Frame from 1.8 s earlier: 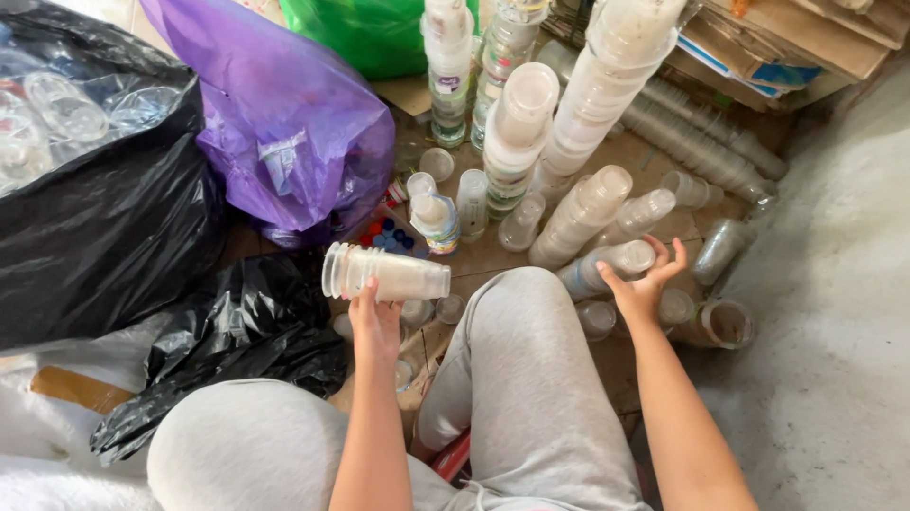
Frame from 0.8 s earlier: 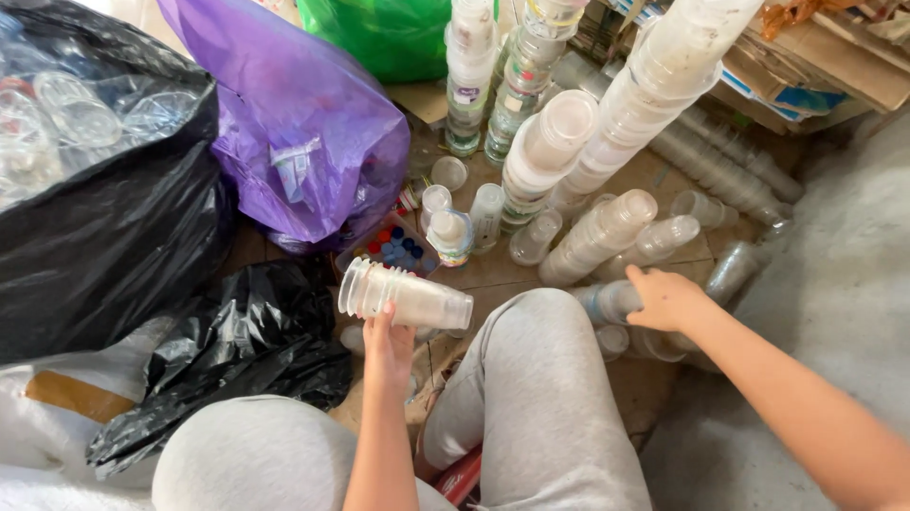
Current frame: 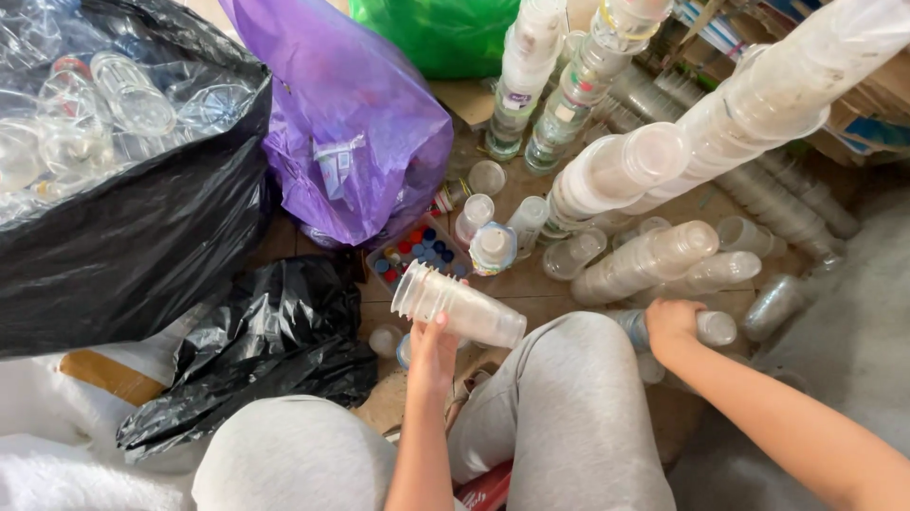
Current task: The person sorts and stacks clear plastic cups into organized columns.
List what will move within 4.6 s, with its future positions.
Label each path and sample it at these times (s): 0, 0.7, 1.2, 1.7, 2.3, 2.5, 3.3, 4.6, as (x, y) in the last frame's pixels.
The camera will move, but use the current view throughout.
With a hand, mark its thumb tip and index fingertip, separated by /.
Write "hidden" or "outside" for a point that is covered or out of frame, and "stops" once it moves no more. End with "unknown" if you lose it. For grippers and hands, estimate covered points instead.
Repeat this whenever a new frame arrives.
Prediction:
short nested bunch of clear plastic cups: (458, 308) (462, 307) (470, 302) (468, 304) (480, 304) (486, 303) (515, 310) (503, 320)
cup column with blue-printed base: (664, 328) (658, 321) (683, 335) (667, 325) (647, 321) (651, 322) (690, 339) (690, 339)
left hand: (444, 307)/(432, 309) (449, 301)/(428, 296) (446, 310)/(459, 284) (447, 301)/(454, 283) (466, 300)/(469, 289) (471, 301)/(469, 294) (506, 309)/(494, 290) (536, 336)/(501, 311)
right hand: (668, 310)/(672, 311) (669, 323)/(662, 303) (715, 323)/(724, 299) (686, 300)/(695, 299) (667, 303)/(670, 304) (667, 300)/(671, 301) (708, 327)/(759, 317) (516, 349)/(528, 339)

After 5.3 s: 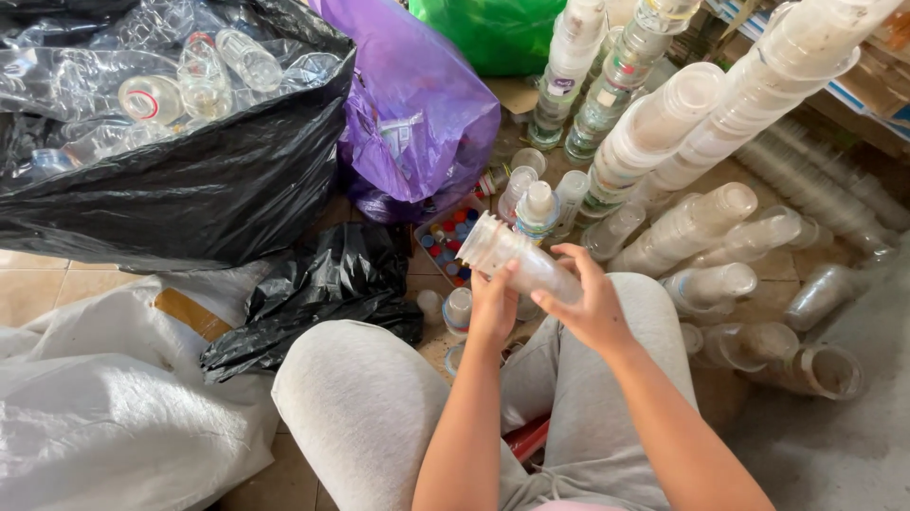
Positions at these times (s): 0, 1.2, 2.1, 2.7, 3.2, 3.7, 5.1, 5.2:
short nested bunch of clear plastic cups: (518, 263) (464, 248) (364, 307) (404, 281) (480, 250) (482, 241) (555, 253) (558, 251)
clear plastic cup: hidden hidden hidden (474, 346) (777, 265) stops
left hand: (515, 257)/(493, 243) (475, 240)/(433, 237) (350, 308)/(339, 303) (388, 279)/(381, 271) (464, 242)/(462, 232) (466, 229)/(466, 221) (563, 257)/(540, 246) (571, 255)/(549, 251)
right hand: (531, 300)/(551, 253) (578, 318)/(574, 285) (492, 343)/(501, 309) (491, 369)/(499, 354) (790, 292)/(764, 294) (742, 292)/(737, 296) (574, 303)/(592, 239) (563, 301)/(587, 244)

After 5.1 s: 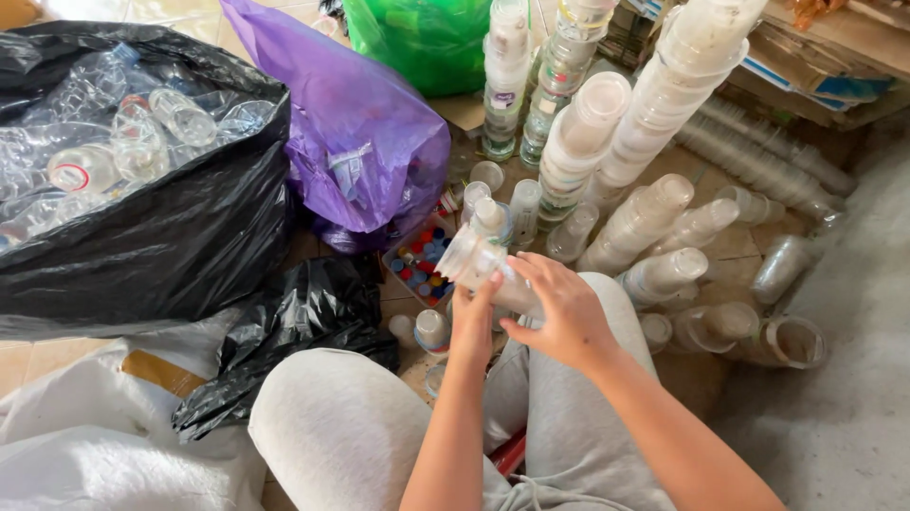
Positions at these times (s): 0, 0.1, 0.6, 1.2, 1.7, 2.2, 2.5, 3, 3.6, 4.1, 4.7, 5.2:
short nested bunch of clear plastic cups: (488, 273) (490, 270) (491, 268) (459, 266) (392, 273) (393, 271) (395, 274) (407, 280) (453, 268) (492, 275) (520, 301) (525, 304)
clear plastic cup: hidden hidden hidden (524, 291) (615, 291) (667, 261) (666, 269) (654, 269) (665, 260) stops
left hand: (499, 275)/(481, 265) (505, 273)/(491, 269) (534, 286)/(497, 255) (493, 270)/(453, 239) (401, 271)/(380, 251) (405, 275)/(377, 250) (409, 268)/(384, 252) (422, 273)/(398, 258) (472, 280)/(455, 250) (520, 299)/(488, 247) (534, 306)/(505, 258) (521, 303)/(522, 264)
right hand: (508, 320)/(510, 258) (499, 319)/(508, 263) (504, 302)/(527, 265) (502, 320)/(528, 273) (639, 274)/(604, 257) (656, 281)/(661, 244) (608, 256)/(656, 238) (628, 237)/(636, 244) (673, 239)/(674, 223) (536, 297)/(528, 270) (511, 353)/(531, 273) (517, 342)/(531, 278)

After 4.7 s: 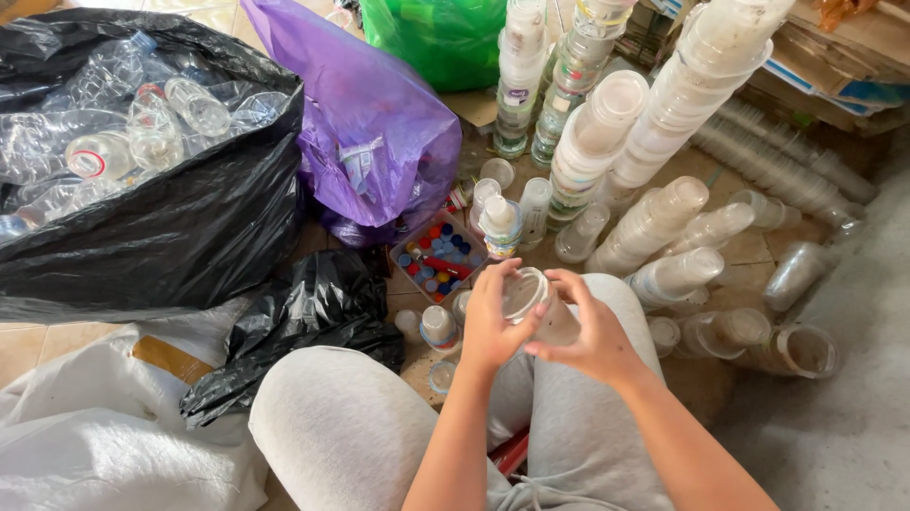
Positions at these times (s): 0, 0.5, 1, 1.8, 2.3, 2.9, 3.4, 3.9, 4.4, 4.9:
short nested bunch of clear plastic cups: (537, 305) (543, 308) (545, 306) (464, 271) (473, 278) (478, 276) (485, 280) (524, 301) (539, 303) (425, 275)
clear plastic cup: hidden hidden hidden (748, 259) (713, 266) (677, 272) (674, 277) (695, 274) stops
left hand: (553, 311)/(523, 261) (540, 307)/(542, 268) (557, 318)/(537, 271) (424, 279)/(421, 251) (436, 281)/(432, 251) (444, 280)/(437, 251) (451, 280)/(446, 252) (488, 290)/(496, 261) (541, 304)/(528, 278) (385, 284)/(391, 265)
right hand: (527, 357)/(549, 276) (534, 346)/(549, 281) (533, 335)/(549, 278) (710, 287)/(752, 238) (629, 300)/(633, 224) (674, 284)/(686, 259) (662, 291)/(681, 242) (561, 312)/(575, 263) (535, 332)/(538, 284) (592, 322)/(633, 269)

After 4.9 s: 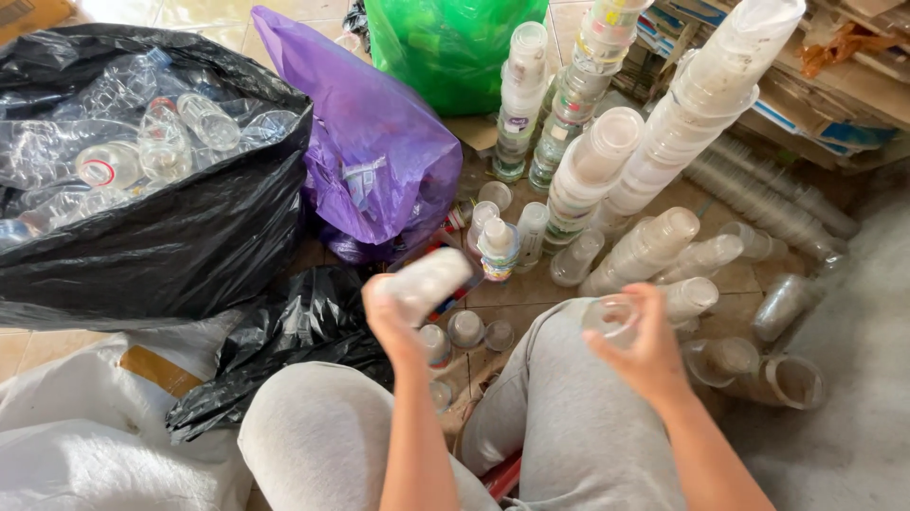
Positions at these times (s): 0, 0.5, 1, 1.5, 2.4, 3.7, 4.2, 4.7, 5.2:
short nested bunch of clear plastic cups: (425, 285) (433, 280) (434, 277) (444, 276) (439, 274) (423, 268) stops
clear plastic cup: (614, 322) (751, 306) (704, 285) (682, 294) (711, 284) (727, 286) (717, 287) (726, 284) (803, 268)
left hand: (386, 292)/(392, 274) (392, 295)/(403, 269) (394, 292)/(410, 268) (404, 286)/(421, 264) (398, 287)/(412, 262) (379, 289)/(395, 262) stops
right hand: (587, 337)/(628, 287) (713, 325)/(764, 283) (683, 307)/(632, 259) (682, 270)/(691, 267) (720, 277)/(749, 259) (695, 295)/(711, 290) (689, 299)/(701, 297) (694, 295)/(702, 294) (774, 271)/(791, 251)

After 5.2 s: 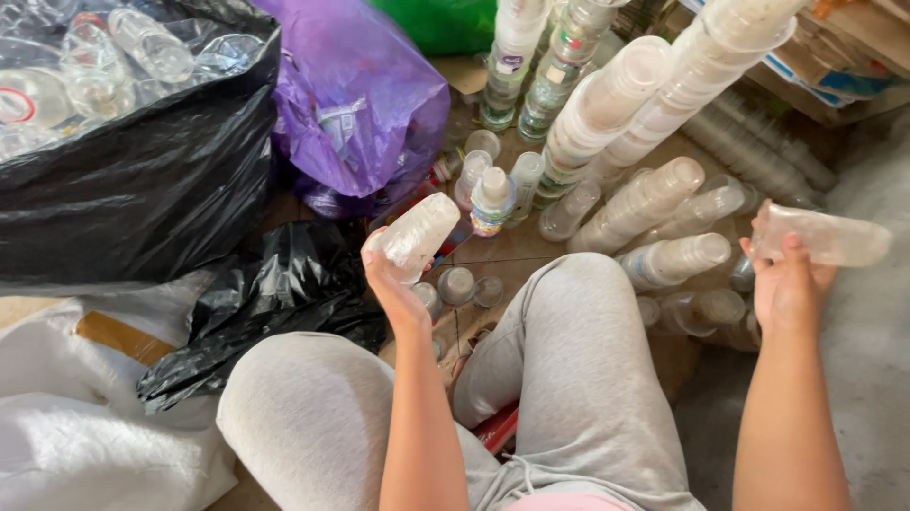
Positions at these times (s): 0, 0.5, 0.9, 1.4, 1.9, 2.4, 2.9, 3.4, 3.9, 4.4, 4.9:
short nested bunch of clear plastic cups: (414, 237) (418, 240) (415, 249) (423, 244) (433, 242) (511, 270) (469, 255) (462, 251) (467, 251) (529, 266) (741, 222)
clear plastic cup: (822, 237) (745, 200) (715, 204) (714, 198) (733, 200) (733, 200) (733, 200) (733, 200) (733, 200) (733, 200) hidden
clear plastic cup: hidden hidden hidden hidden hidden hidden (574, 251) (763, 249) (713, 257) stops
left hand: (373, 257)/(387, 228) (375, 256)/(389, 230) (378, 259)/(389, 236) (386, 255)/(398, 233) (395, 252)/(411, 228) (474, 259)/(480, 236) (423, 247)/(442, 224) (412, 250)/(432, 228) (421, 251)/(439, 227) (493, 251)/(511, 226) (452, 248)/(467, 215)
right hand: (789, 241)/(807, 219) (714, 210)/(752, 198) (737, 211)/(785, 178) (723, 208)/(731, 189) (750, 224)/(781, 186) (543, 291)/(550, 255) (610, 258)/(616, 237) (759, 250)/(814, 236) (697, 292)/(732, 259) (603, 297)/(611, 273) (767, 252)/(807, 220)

